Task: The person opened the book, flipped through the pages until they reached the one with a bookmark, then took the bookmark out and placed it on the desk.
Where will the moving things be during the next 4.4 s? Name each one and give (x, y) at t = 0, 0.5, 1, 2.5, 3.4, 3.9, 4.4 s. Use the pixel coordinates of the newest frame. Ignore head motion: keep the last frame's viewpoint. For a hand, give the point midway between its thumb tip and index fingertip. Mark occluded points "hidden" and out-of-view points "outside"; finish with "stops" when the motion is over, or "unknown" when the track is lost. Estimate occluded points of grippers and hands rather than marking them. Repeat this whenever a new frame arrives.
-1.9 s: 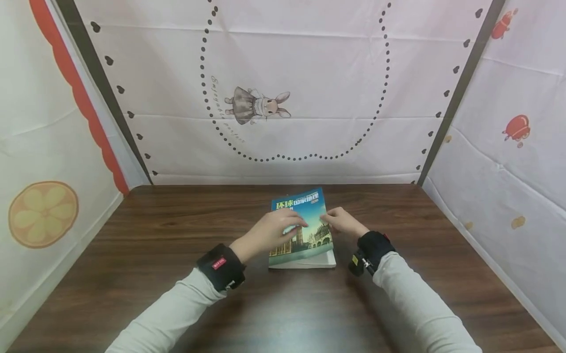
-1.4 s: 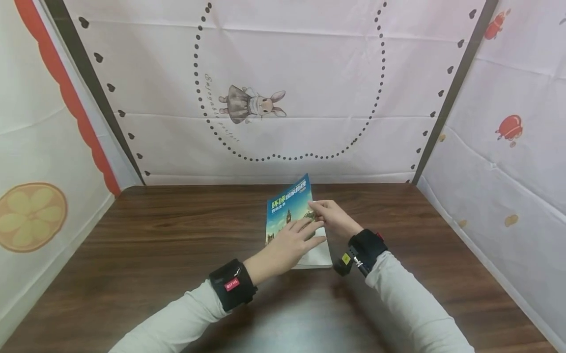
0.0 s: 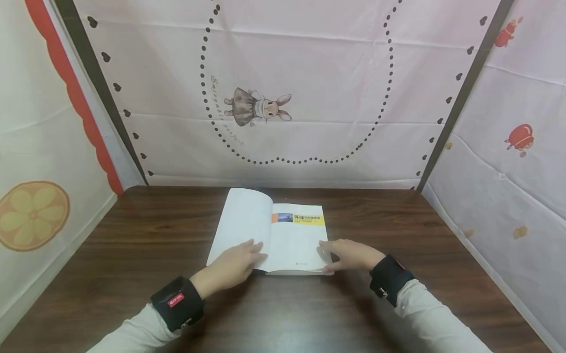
left hand: (251, 259) (259, 258) (268, 259) (260, 255) (268, 262) (263, 254) (248, 239)
right hand: (310, 257) (309, 250) (291, 233) (307, 254) (296, 233) (289, 229) (303, 252)

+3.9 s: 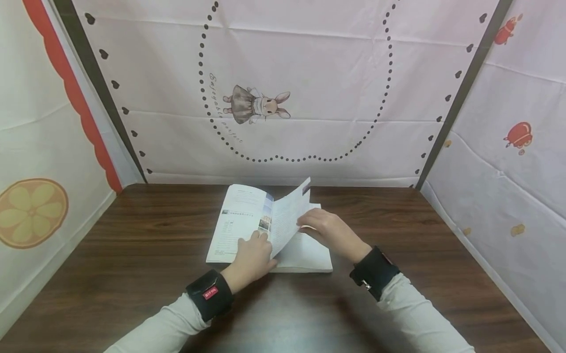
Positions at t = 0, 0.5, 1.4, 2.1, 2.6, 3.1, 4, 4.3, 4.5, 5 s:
left hand: (261, 252) (247, 237) (257, 255) (264, 263) (258, 244) (237, 221) (250, 252) (262, 250) (265, 251) (260, 255)
right hand: (288, 227) (301, 250) (306, 256) (292, 229) (293, 223) (304, 256) (307, 258) (308, 244) (302, 232) (290, 225)

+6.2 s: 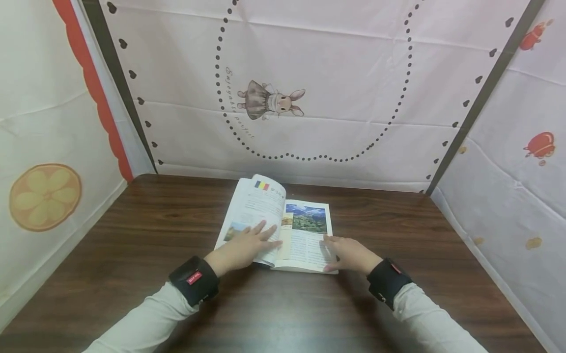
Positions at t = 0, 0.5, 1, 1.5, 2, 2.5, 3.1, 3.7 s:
cream bookmark with brown picture: (286, 235) (286, 235) (284, 236) (288, 231) (352, 238) (360, 246) (361, 238) (361, 238)
right hand: (311, 254) (302, 243) (278, 232) (282, 231) (341, 238) (347, 239) (310, 255) (316, 250)

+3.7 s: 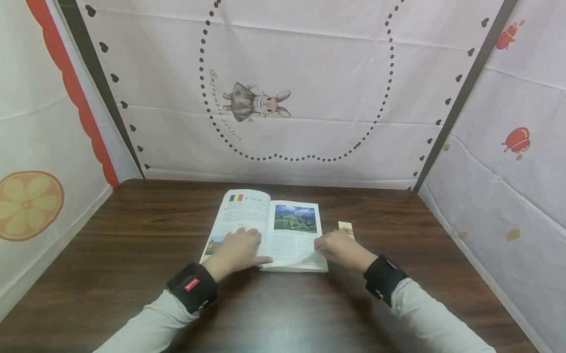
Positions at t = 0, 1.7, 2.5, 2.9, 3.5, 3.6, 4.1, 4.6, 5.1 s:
left hand: (255, 249) (248, 249) (264, 256) (263, 254) (242, 221) (233, 219) (243, 240) (248, 247) (261, 255)
right hand: (305, 250) (297, 254) (296, 245) (283, 235) (296, 249) (295, 253) (295, 255) (301, 255) (292, 232)

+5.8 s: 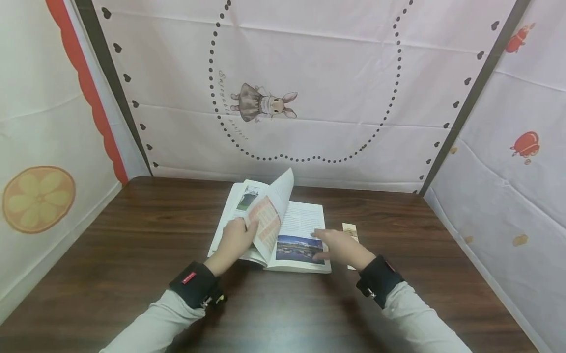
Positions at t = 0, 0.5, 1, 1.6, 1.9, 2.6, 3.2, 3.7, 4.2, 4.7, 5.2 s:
left hand: (244, 228) (225, 217) (251, 244) (254, 243) (263, 255) (256, 243) (228, 219) (249, 245) (257, 245) (268, 256) (265, 246)
right hand: (301, 245) (302, 258) (302, 257) (309, 247) (302, 233) (291, 218) (300, 254) (300, 254) (304, 254) (302, 236) (296, 224)

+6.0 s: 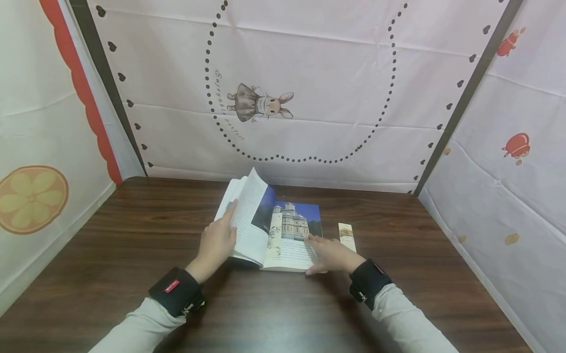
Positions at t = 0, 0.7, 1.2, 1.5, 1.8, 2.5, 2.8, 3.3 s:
cream bookmark with grey-green drawing: (275, 235) (275, 235) (274, 232) (287, 229) (331, 231) (361, 246) (361, 247) (359, 242)
left hand: (225, 213) (249, 240) (253, 251) stops
right hand: (294, 254) (289, 251) (264, 241) (282, 236) (327, 238) (355, 255) (353, 254) (299, 255)

